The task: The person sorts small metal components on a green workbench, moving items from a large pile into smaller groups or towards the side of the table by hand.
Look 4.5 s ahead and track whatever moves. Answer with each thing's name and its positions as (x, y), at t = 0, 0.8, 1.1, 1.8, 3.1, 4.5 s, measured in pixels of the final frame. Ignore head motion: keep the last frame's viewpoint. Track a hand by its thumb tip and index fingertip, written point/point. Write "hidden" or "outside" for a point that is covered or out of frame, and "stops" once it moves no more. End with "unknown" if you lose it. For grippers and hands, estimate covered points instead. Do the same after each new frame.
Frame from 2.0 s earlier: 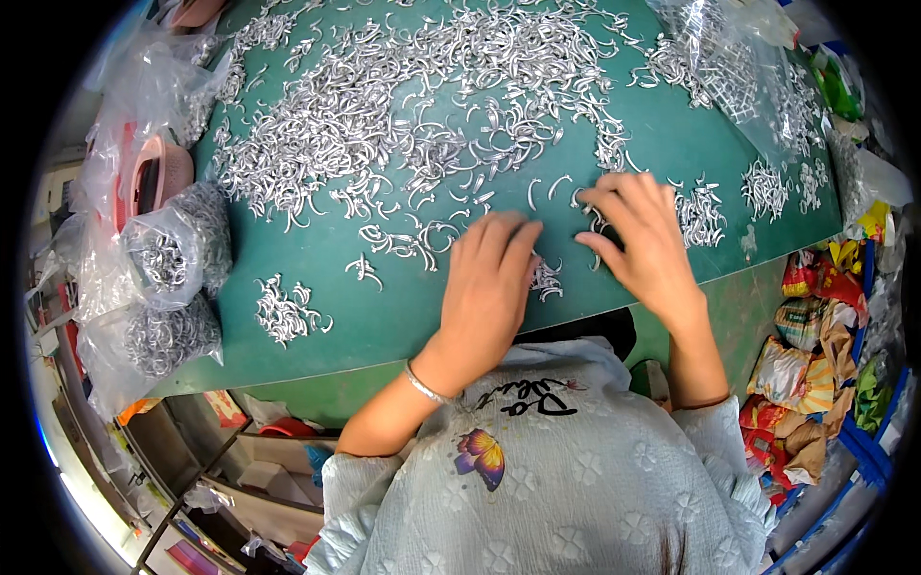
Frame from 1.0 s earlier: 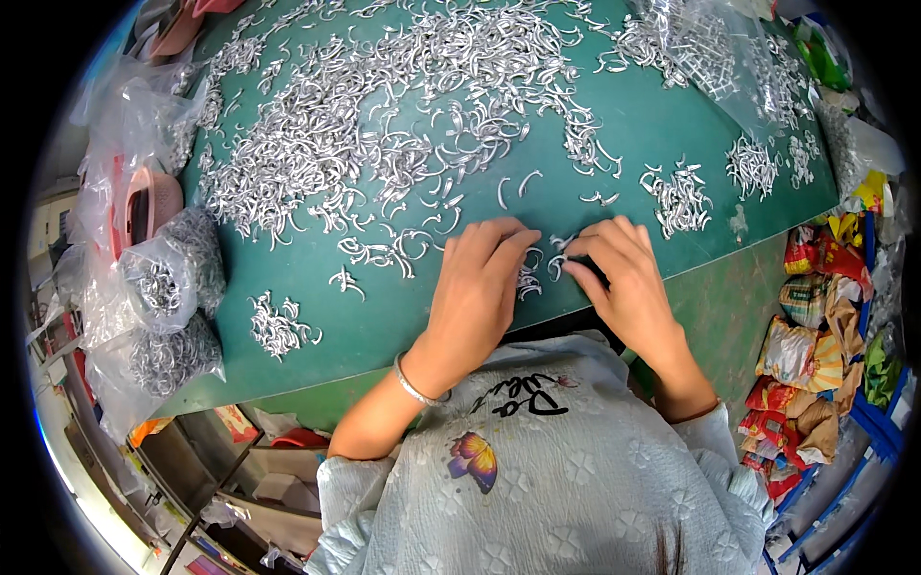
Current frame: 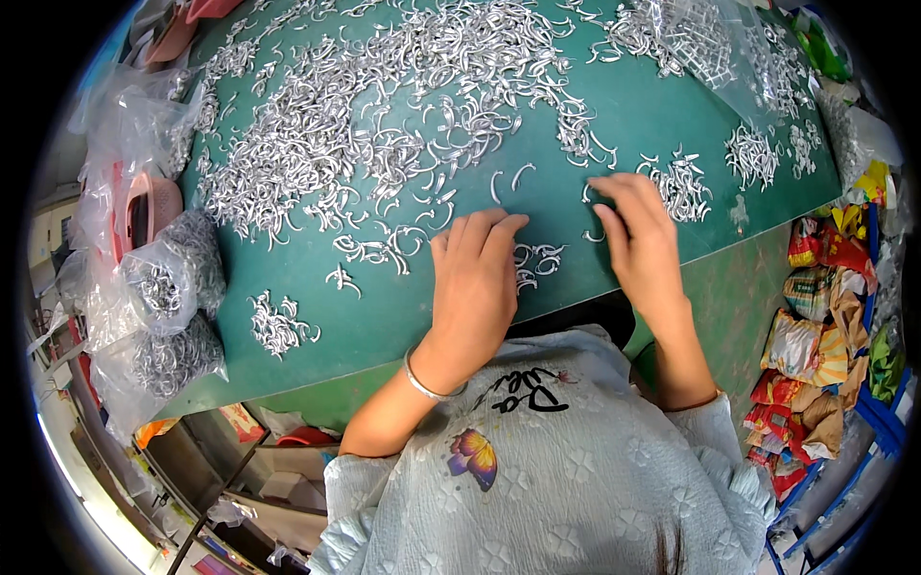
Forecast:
small bunch of curved silver metal pieces: (535, 263) (535, 263) (535, 263) (524, 265) (527, 262) (386, 303)
loose cluster of curved silver metal pieces: (383, 247) (383, 247) (383, 247) (383, 247) (383, 247) (378, 224)
left hand: (503, 247)/(521, 219) (497, 358)/(514, 347) (501, 322)/(527, 314) (495, 313)/(531, 305) (501, 319)/(526, 311) (410, 342)/(400, 328)
right hand: (599, 212)/(599, 189) (570, 239)/(553, 218) (559, 240)/(542, 222) (491, 288)/(503, 238) (524, 306)/(516, 222) (422, 225)/(402, 219)

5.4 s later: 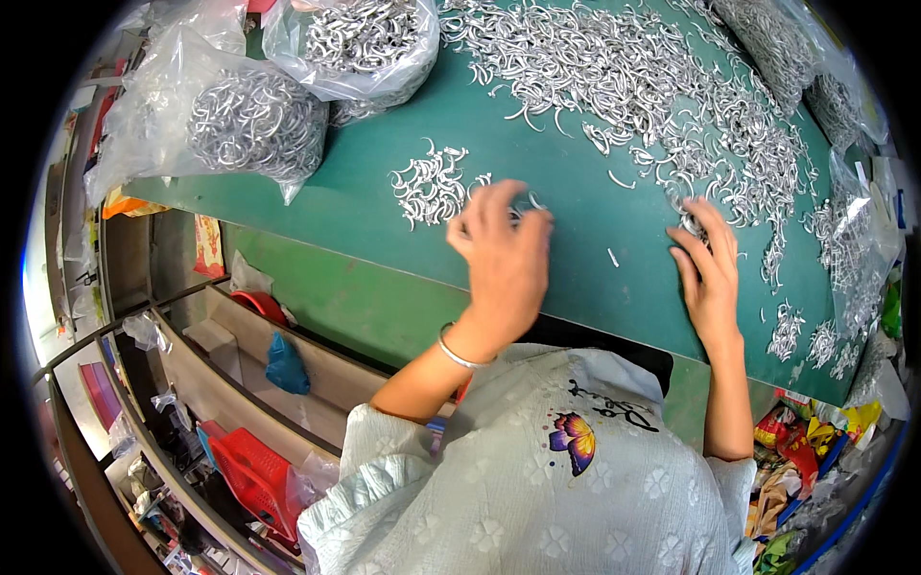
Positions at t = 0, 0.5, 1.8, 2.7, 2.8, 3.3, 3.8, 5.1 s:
loose cluster of curved silver metal pieces: (692, 218) (700, 238) (730, 266) (729, 278) stops
left hand: (543, 231)/(549, 218) (548, 273)/(575, 242) (636, 200)/(646, 180) (657, 310)/(675, 292) (649, 310)/(666, 297) (644, 286)/(660, 272) (647, 309)/(667, 295) (628, 315)/(645, 290)
right hand: (674, 249)/(676, 229) (716, 265)/(719, 246) (759, 250)/(759, 231) (711, 258)/(720, 249) (709, 254)/(719, 245) (694, 285)/(697, 274) (714, 250)/(720, 248) (683, 288)/(692, 284)

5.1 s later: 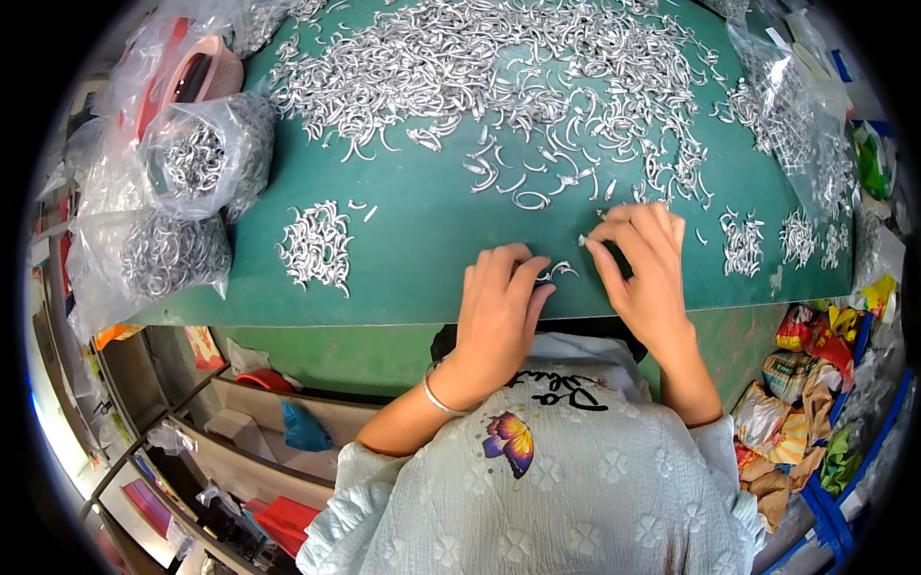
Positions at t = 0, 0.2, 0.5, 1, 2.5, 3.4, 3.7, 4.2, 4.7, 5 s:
left hand: (544, 292)/(547, 262) (532, 281)/(532, 266) (549, 275)/(555, 249) (497, 282)/(496, 266) (579, 284)/(595, 243) (601, 257)/(618, 230) (582, 270)/(594, 256) (590, 273)/(598, 261) (627, 274)/(634, 263) (618, 277)/(624, 265)
right hand: (590, 244)/(597, 237) (588, 258)/(592, 250) (582, 278)/(588, 258) (573, 276)/(566, 266) (613, 281)/(607, 260) (640, 245)/(645, 230) (657, 214)/(661, 202) (672, 217)/(675, 206) (659, 245)/(670, 239) (643, 264)/(657, 257)

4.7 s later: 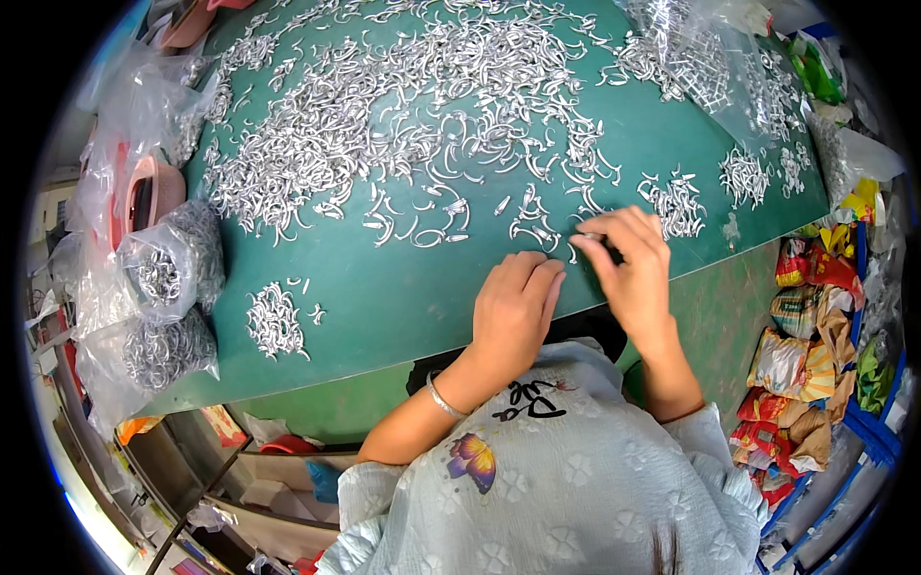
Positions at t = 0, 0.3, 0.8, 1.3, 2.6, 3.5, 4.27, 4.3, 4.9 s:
left hand: (555, 275)/(556, 263) (547, 280)/(547, 268) (565, 261)/(582, 228) (560, 248)/(582, 212) (438, 220)/(452, 181) (488, 246)/(492, 230) (492, 284)/(491, 265) (491, 283)/(491, 264) (492, 290)/(495, 271)
right hand: (580, 236)/(588, 227) (569, 260)/(582, 249) (592, 264)/(614, 231) (621, 212)/(633, 199) (548, 201)/(537, 185) (589, 211)/(592, 202) (532, 274)/(531, 249) (531, 275)/(530, 251) (607, 225)/(612, 205)

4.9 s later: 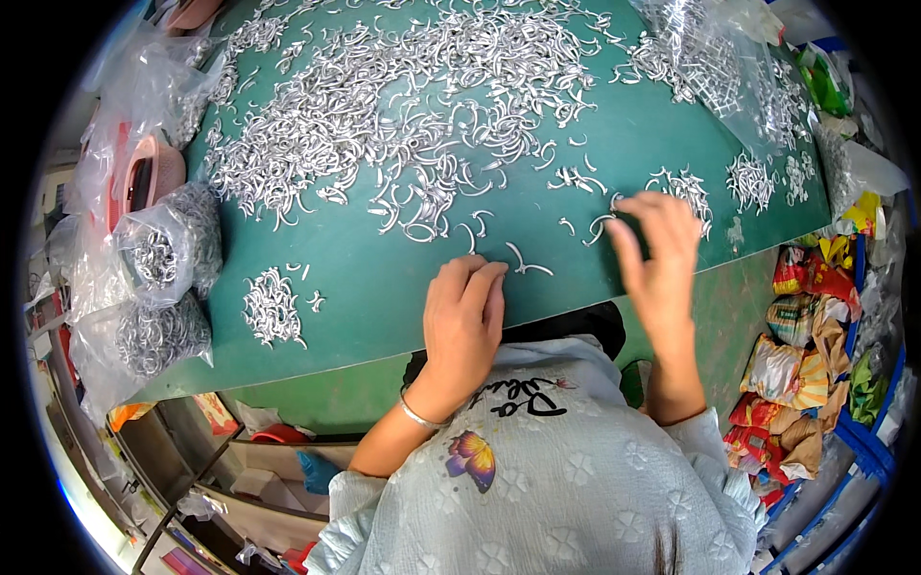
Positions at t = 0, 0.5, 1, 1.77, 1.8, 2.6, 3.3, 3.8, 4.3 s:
left hand: (496, 284)/(500, 264) (538, 250)/(554, 229) (557, 264)/(566, 241) (542, 260)/(549, 242) (544, 260)/(550, 242) (542, 269)/(551, 245) (535, 212)/(554, 184) (476, 170)/(482, 156) (434, 169)/(437, 151)
right hand: (614, 223)/(621, 203) (574, 267)/(567, 253) (630, 213)/(636, 206) (613, 247)/(613, 235) (604, 253)/(603, 239) (587, 232)/(588, 224) (610, 184)/(616, 175) (608, 183)/(616, 174) (601, 179)/(608, 166)

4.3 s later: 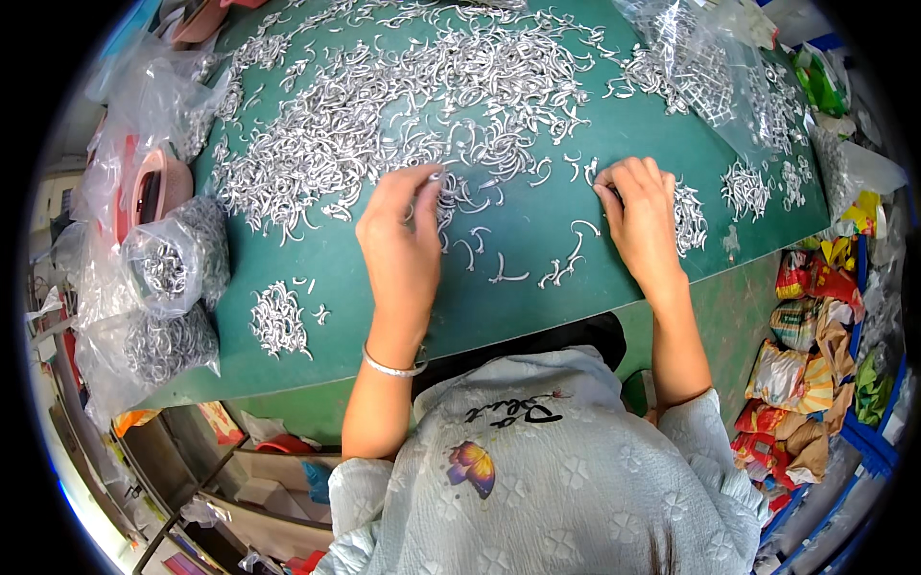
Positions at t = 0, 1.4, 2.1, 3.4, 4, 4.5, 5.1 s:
curved silver metal piece: hidden (541, 253) (549, 248) (558, 241) hidden hidden hidden
left hand: (434, 187)/(437, 170) (532, 260)/(538, 248) (537, 256)/(547, 244) (545, 251)/(548, 239) (543, 275)/(555, 256) (479, 267)/(484, 241) (527, 298)/(539, 263)
right hand: (596, 193)/(603, 180) (603, 234)/(598, 225) (560, 263)/(549, 250) (580, 245)/(575, 233) (554, 223)/(550, 205) (605, 243)/(598, 230) (599, 262)/(602, 243)

